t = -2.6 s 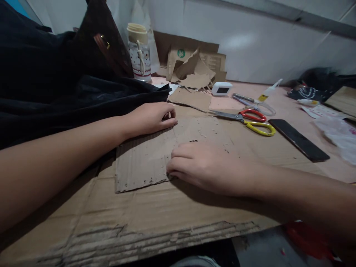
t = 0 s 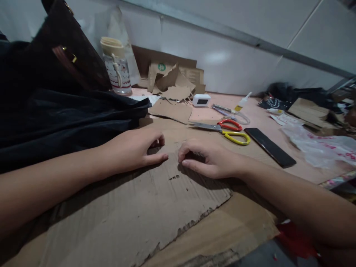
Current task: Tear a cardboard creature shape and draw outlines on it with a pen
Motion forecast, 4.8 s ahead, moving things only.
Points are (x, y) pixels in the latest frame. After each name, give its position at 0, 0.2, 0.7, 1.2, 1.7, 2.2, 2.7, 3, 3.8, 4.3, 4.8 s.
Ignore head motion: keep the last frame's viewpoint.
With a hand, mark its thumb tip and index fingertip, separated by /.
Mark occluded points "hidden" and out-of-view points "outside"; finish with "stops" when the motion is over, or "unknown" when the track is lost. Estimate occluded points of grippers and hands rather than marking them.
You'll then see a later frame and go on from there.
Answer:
rectangular cardboard sheet: (144, 202) (144, 202) (141, 210) (123, 200) (129, 202) stops
left hand: (169, 156)/(160, 148) (171, 181)/(160, 148) (169, 172)/(151, 159) (157, 146)/(145, 144) (167, 150)/(152, 146) stops
right hand: (183, 164)/(182, 165) (183, 164)/(181, 165) (183, 156)/(178, 156) (182, 159)/(176, 161) (185, 158)/(176, 166) (185, 162)/(177, 168) (185, 161)/(179, 166) (186, 161)/(179, 164) (184, 163)/(182, 167) (185, 162)/(177, 164) (182, 162)/(184, 167)

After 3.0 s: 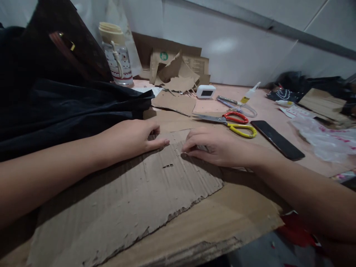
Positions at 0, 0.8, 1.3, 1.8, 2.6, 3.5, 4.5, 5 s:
right hand: (190, 153)/(183, 155) (188, 155)/(186, 159) (189, 154)/(181, 156) (186, 154)/(188, 158) (190, 152)/(187, 158) (189, 154)/(183, 157) (195, 172)/(193, 177) (178, 149)/(172, 150)

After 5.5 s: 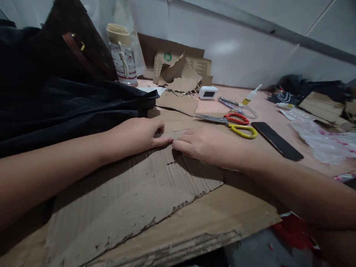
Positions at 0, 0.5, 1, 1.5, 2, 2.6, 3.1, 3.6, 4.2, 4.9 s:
rectangular cardboard sheet: (140, 188) (139, 185) (138, 186) (130, 178) (122, 185) (121, 185) (122, 184) (122, 184) (120, 185) (124, 185)
left hand: (173, 139)/(160, 137) (174, 140)/(159, 137) (174, 140)/(159, 136) (169, 135)/(153, 133) (163, 147)/(149, 140) (166, 146)/(171, 140) stops
right hand: (182, 148)/(179, 151) (187, 154)/(184, 159) (228, 220)/(234, 200) (201, 113)/(204, 130) (192, 135)/(189, 136) (190, 138)/(188, 141) (193, 135)/(192, 135) (191, 135)/(182, 138) (190, 135)/(189, 138) (193, 145)/(187, 147)

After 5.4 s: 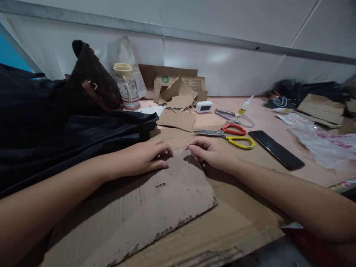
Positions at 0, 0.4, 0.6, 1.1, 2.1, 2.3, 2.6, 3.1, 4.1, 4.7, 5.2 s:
rectangular cardboard sheet: (133, 203) (135, 203) (133, 203) (133, 203) (127, 205) (129, 205) (129, 203) (129, 204) (129, 203) (127, 209) (169, 130)
left hand: (168, 164)/(171, 157) (168, 164)/(171, 158) (169, 164)/(171, 157) (169, 164)/(172, 157) (167, 164)/(170, 156) (167, 163)/(171, 156) (169, 164)/(171, 157) (168, 164)/(170, 156) (168, 164)/(169, 156) (172, 158)/(172, 152) (134, 132)/(136, 129)
right hand: (187, 148)/(185, 153) (187, 148)/(186, 153) (186, 149)/(184, 152) (188, 154)/(184, 155) (185, 163)/(183, 166) (188, 155)/(186, 156) (191, 166)/(184, 165) (190, 166)/(185, 169) (197, 179)/(195, 180) (194, 179)/(174, 180) (211, 114)/(204, 116)

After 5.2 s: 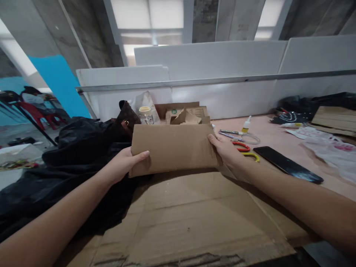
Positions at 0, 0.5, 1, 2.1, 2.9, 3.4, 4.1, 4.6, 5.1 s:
rectangular cardboard sheet: (175, 149) (174, 142) (214, 88) (196, 83) (202, 102) (196, 113) (195, 116) stops
large black fabric: (78, 167) (78, 167) (78, 167) (78, 167) (78, 167) (78, 167) (70, 183) (71, 176) (74, 155)
bunch of torn cardboard scraps with green logo: (186, 116) (186, 116) (186, 116) (187, 120) (186, 123) stops
left hand: (151, 150)/(152, 150) (152, 148)/(151, 147) (165, 166)/(164, 159) (178, 123)/(171, 112) (176, 121)/(174, 120) (175, 121)/(172, 118) (142, 160)/(148, 151) unknown
right hand: (207, 135)/(203, 137) (205, 138)/(202, 139) (232, 107)/(234, 102) (210, 97)/(213, 94) (215, 110)/(217, 108) (209, 113)/(209, 115) (161, 101)/(157, 100) (174, 191)/(172, 196) (173, 192)/(171, 194)

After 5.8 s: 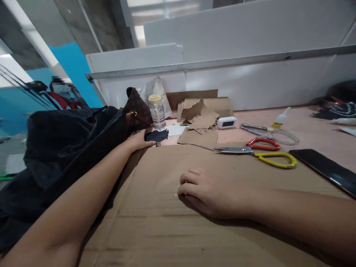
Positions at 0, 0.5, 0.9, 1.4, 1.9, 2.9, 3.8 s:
black creature-shaped cutout: (157, 136) (158, 136) (153, 134) (176, 161) (177, 173) (179, 167) (206, 165)
left hand: (152, 139)/(150, 134) (157, 144)/(153, 131) (151, 127)/(149, 126) (176, 151)/(174, 150) (184, 129)/(183, 125) unknown
right hand: (184, 196)/(179, 199) (184, 197)/(180, 198) (186, 195)/(180, 196) (205, 132)/(201, 137) (194, 159)/(189, 161) (197, 158)/(193, 163) (227, 143)/(224, 143)

